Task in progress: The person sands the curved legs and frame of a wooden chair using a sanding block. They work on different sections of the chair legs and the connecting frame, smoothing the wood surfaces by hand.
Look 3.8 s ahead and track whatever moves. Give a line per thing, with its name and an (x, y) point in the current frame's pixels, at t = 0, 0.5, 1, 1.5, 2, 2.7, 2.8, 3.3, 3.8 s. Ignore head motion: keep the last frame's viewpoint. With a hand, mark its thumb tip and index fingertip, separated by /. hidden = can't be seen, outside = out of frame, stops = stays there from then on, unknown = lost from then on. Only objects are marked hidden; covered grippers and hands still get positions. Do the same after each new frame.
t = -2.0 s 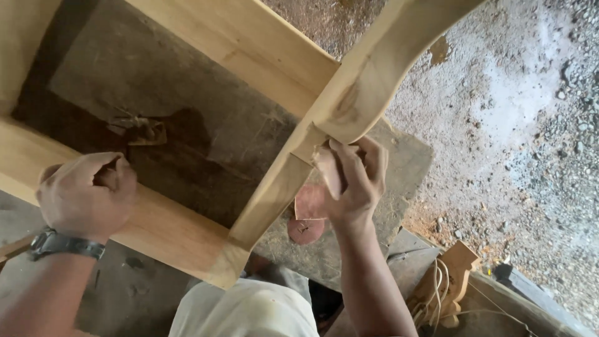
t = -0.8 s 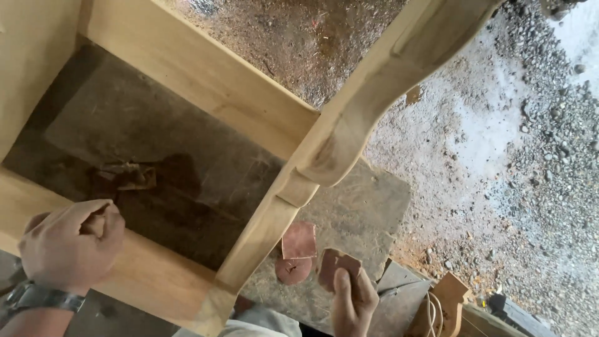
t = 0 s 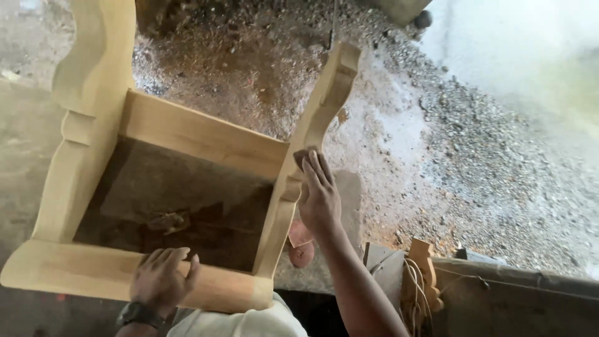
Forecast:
reddish-brown sandpaper piece: (305, 157) (306, 141) (307, 142) (302, 157) (304, 135) (293, 155) (300, 138) (310, 147) (309, 158)
folded brown sandpaper piece: (184, 266) (187, 274) hidden hidden hidden (185, 279) (183, 279) (187, 275) (186, 274)
left hand: (195, 259)/(186, 251) (197, 274)/(183, 277) (198, 307)/(199, 269) (192, 305)/(195, 271) (197, 304)/(191, 274) (193, 277)/(182, 278) (191, 278)/(180, 279) (192, 276)/(185, 273) (192, 273)/(188, 264)
right hand: (306, 178)/(305, 159) (306, 150)/(300, 138) (289, 177)/(300, 139) (298, 176)/(302, 156) (298, 149)/(304, 128) (285, 172)/(285, 152) (293, 150)/(291, 136) (307, 154)/(305, 140) (305, 179)/(304, 154)

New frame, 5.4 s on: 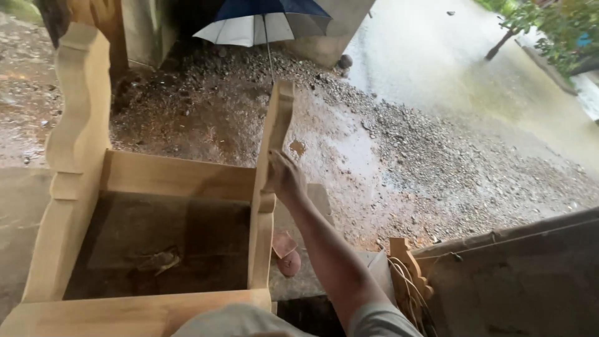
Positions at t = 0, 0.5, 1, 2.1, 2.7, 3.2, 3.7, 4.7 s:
reddish-brown sandpaper piece: (275, 156) (272, 155) (275, 161) (276, 162) (279, 171) (277, 167) (272, 149) (272, 194)
folded brown sandpaper piece: hidden hidden hidden (183, 293) (185, 294) (186, 291) (185, 289) (181, 278)
right hand: (272, 166)/(268, 156) (269, 163)/(265, 155) (271, 172)/(269, 157) (278, 167)/(273, 156) (285, 177)/(284, 160) (278, 182)/(269, 173) (272, 162)/(265, 152) (274, 205)/(258, 193)

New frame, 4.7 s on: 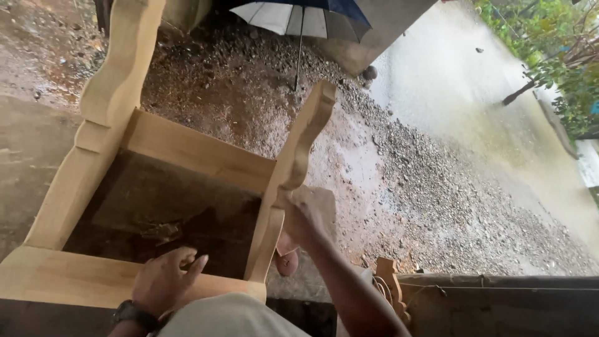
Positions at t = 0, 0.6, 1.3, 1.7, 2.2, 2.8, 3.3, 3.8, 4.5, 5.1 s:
reddish-brown sandpaper piece: (291, 197) hidden hidden (303, 182) stops
folded brown sandpaper piece: (187, 261) (297, 166) (302, 168) (296, 173) (300, 148) (303, 178) (303, 177) (301, 156) (306, 158) (305, 173)
left hand: (204, 259)/(190, 271) (303, 173)/(306, 158) (308, 180)/(309, 165) (305, 184)/(300, 169) (308, 155)/(303, 146) (309, 191)/(311, 175) (309, 188)/(312, 173) (310, 166)/(310, 157) (313, 165)/(314, 160) (307, 181)/(313, 174)
right hand: (292, 208)/(279, 193) (305, 233)/(304, 228) (336, 84)/(337, 75) (316, 83)/(312, 89) (318, 86)/(318, 87) stops

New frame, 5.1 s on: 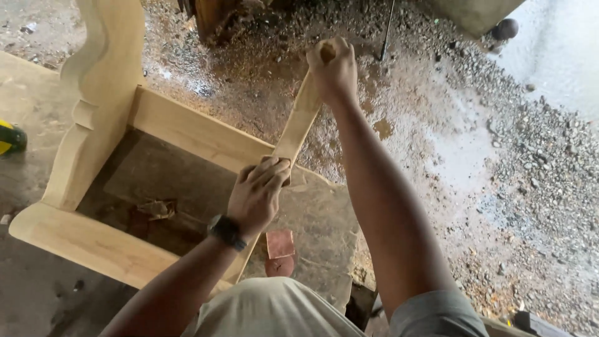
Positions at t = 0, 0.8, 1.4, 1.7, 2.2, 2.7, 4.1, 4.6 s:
folded brown sandpaper piece: (279, 169) (273, 169) (276, 162) (279, 144) (278, 158) (284, 169) (288, 162) (284, 174)
left hand: (279, 181)/(290, 173) (281, 174)/(284, 166) (286, 164)/(287, 156) (283, 150)/(289, 145) (287, 170)/(292, 152) (282, 187)/(296, 171) (296, 175)/(302, 162) (285, 191)/(297, 178)

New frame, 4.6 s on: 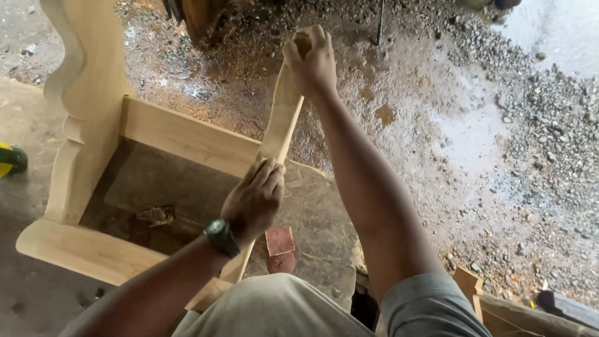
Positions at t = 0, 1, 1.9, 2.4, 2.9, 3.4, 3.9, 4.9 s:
folded brown sandpaper piece: (271, 170) (281, 149) (268, 149) (252, 164) (249, 156) (256, 150) (261, 140) (258, 173)
left hand: (273, 188)/(285, 174) (290, 157)/(292, 144) (277, 157)/(280, 150) (251, 175)/(255, 162) (253, 167)/(256, 153) (262, 160)/(265, 145) (264, 151)/(271, 134) (253, 195)/(266, 171)

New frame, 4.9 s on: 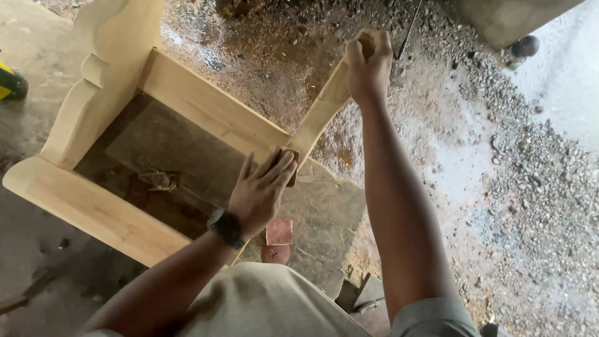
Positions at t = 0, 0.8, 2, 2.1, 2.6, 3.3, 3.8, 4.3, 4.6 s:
folded brown sandpaper piece: (286, 163) (298, 161) (299, 160) (306, 143) (311, 137) (298, 159) (299, 158) (304, 145) (295, 161)
left hand: (276, 184)/(296, 163) (284, 180)/(305, 166) (288, 171)/(305, 161) (304, 156)/(316, 144) (307, 153)/(317, 141) (287, 175)/(305, 161) (287, 172)/(306, 158) (298, 157)/(314, 146) (283, 174)/(303, 161)

